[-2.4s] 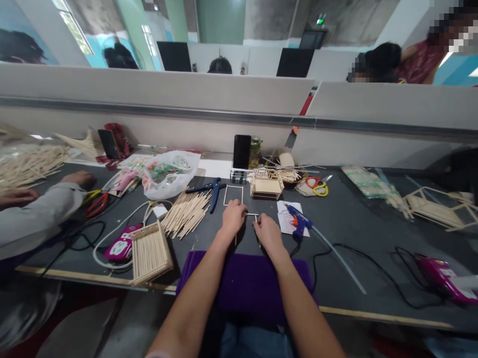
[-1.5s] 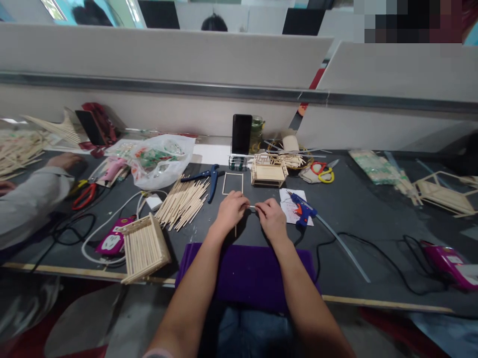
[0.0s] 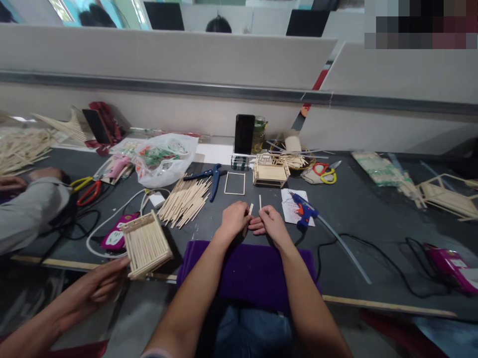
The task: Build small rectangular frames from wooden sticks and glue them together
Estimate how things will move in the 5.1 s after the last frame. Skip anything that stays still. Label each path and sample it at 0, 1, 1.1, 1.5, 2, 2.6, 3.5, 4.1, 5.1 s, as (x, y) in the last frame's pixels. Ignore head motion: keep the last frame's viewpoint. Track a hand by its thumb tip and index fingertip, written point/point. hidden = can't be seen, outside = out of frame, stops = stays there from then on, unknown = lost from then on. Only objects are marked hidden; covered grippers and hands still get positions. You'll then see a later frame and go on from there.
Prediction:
thin wooden stick: (261, 207) (267, 203) (268, 204) (262, 204) (270, 203) (258, 209) (263, 207) (263, 208) (253, 220)
thin wooden stick: (249, 212) (253, 214) (252, 209) (253, 213) (254, 209) (249, 215) (251, 221) (254, 210) (250, 211)
left hand: (250, 216)/(248, 214) (248, 218)/(248, 220) (250, 214)/(250, 217) (260, 210)/(255, 208) (251, 214)/(253, 213) (244, 219)/(245, 216) (241, 223)/(243, 219) (249, 220)/(254, 216) (236, 213)/(240, 214)
right hand: (257, 210)/(260, 212) (267, 206)/(268, 207) (267, 206)/(269, 207) (257, 206)/(257, 206) (262, 206)/(264, 209) (257, 211)/(256, 213) (265, 209)/(262, 209) (265, 211)/(262, 209) (258, 223)/(256, 225)

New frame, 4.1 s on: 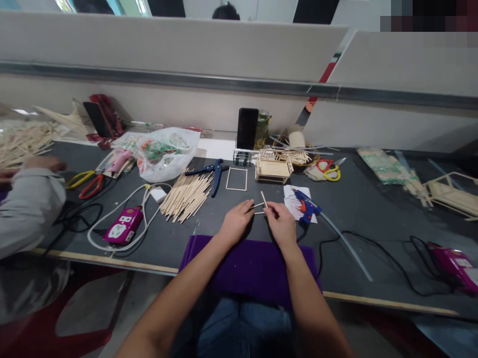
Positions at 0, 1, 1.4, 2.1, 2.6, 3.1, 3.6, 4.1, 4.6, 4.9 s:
thin wooden stick: (265, 204) (254, 215) (246, 207) (258, 201) (255, 201) (253, 202) (253, 201) (255, 201) (263, 200) (272, 204)
thin wooden stick: (256, 206) (253, 207) (242, 209) (246, 208) stops
left hand: (251, 215)/(255, 212) (238, 208)/(241, 210) (229, 208)/(230, 209) (200, 204)/(194, 200) (191, 199)/(189, 202) (187, 194)/(187, 197) (217, 188)/(212, 187) (216, 183)/(214, 182) (219, 206)/(218, 201) (228, 207)/(229, 208)
right hand: (267, 207)/(264, 205) (260, 218)/(257, 221) (249, 212)/(247, 205) (256, 204)/(257, 195) (254, 205)/(254, 197) (252, 206)/(251, 198) (253, 205)/(252, 198) (255, 204)/(254, 197) (262, 203)/(266, 187) (271, 202)/(272, 192)

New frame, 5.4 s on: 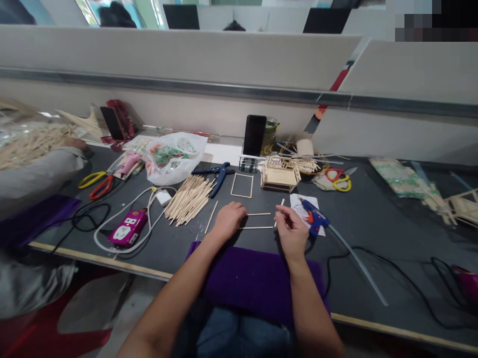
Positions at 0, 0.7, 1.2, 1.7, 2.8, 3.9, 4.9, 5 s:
thin wooden stick: (279, 213) (279, 213) (283, 212) (276, 212) (271, 225) (299, 237) (283, 214) (277, 214)
thin wooden stick: (255, 215) (255, 215) (255, 215) (256, 208) (259, 214) (265, 215) stops
thin wooden stick: (256, 228) (256, 228) (256, 228) (256, 228) (256, 228) (265, 230) (267, 235) (268, 236)
left hand: (244, 214)/(245, 218) (233, 195)/(237, 193) (239, 193)/(241, 194) (257, 219)/(264, 216) (253, 220)/(258, 218) (270, 233)/(276, 218) (266, 232)/(263, 236) (267, 234)/(264, 238)
right hand: (278, 213)/(276, 207) (278, 213)/(276, 208) (279, 214)/(279, 206) (277, 215)/(277, 208) (271, 223)/(268, 216) (295, 236)/(294, 237) (284, 215)/(280, 217) (278, 214)/(274, 215)

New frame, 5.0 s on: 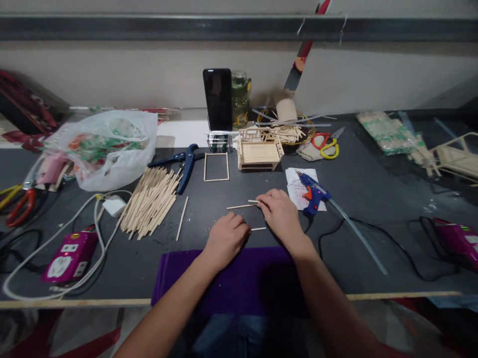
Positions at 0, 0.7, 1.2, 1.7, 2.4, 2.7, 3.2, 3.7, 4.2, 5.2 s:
thin wooden stick: (258, 202) (266, 215) (262, 214) (261, 212) stops
left hand: (249, 229)/(247, 232) (242, 213)/(245, 212) (250, 203)/(253, 204) stops

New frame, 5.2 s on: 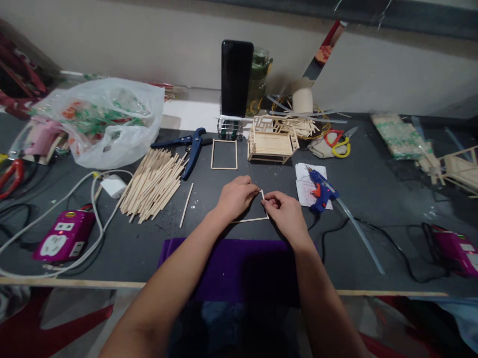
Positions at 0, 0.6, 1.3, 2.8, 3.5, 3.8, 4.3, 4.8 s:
left hand: (256, 192)/(259, 193) (257, 192)/(259, 193) (186, 210)/(183, 215) (158, 200)/(160, 202) (143, 208)/(147, 210) (149, 212)/(153, 216) (150, 198)/(153, 198) (169, 188)/(168, 189)
right hand: (264, 200)/(263, 200) (264, 200)/(263, 201) (257, 196)/(253, 195) (239, 197)/(234, 196) stops

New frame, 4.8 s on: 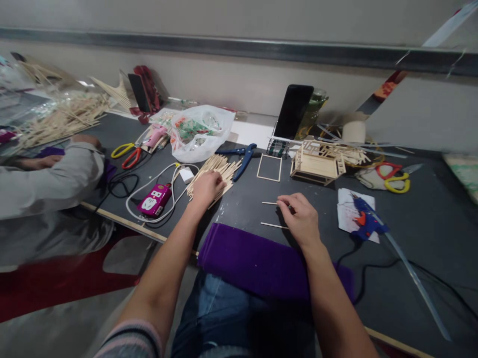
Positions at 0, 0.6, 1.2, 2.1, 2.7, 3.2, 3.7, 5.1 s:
thin wooden stick: hidden hidden hidden (225, 202) (227, 199) (263, 208) stops
left hand: (223, 182)/(221, 183) (210, 186)/(211, 186) (224, 185)/(222, 184) (214, 188)/(214, 189) (222, 197)/(221, 198) (260, 210)/(261, 214) (264, 213)/(260, 217) (259, 199)/(258, 201)
right hand: (281, 201)/(276, 200) (281, 201)/(276, 200) (280, 201)/(276, 200) (279, 201)/(274, 201) (281, 200)/(277, 199) (308, 196)/(304, 196) (265, 205)/(264, 214) (262, 205)/(265, 215)

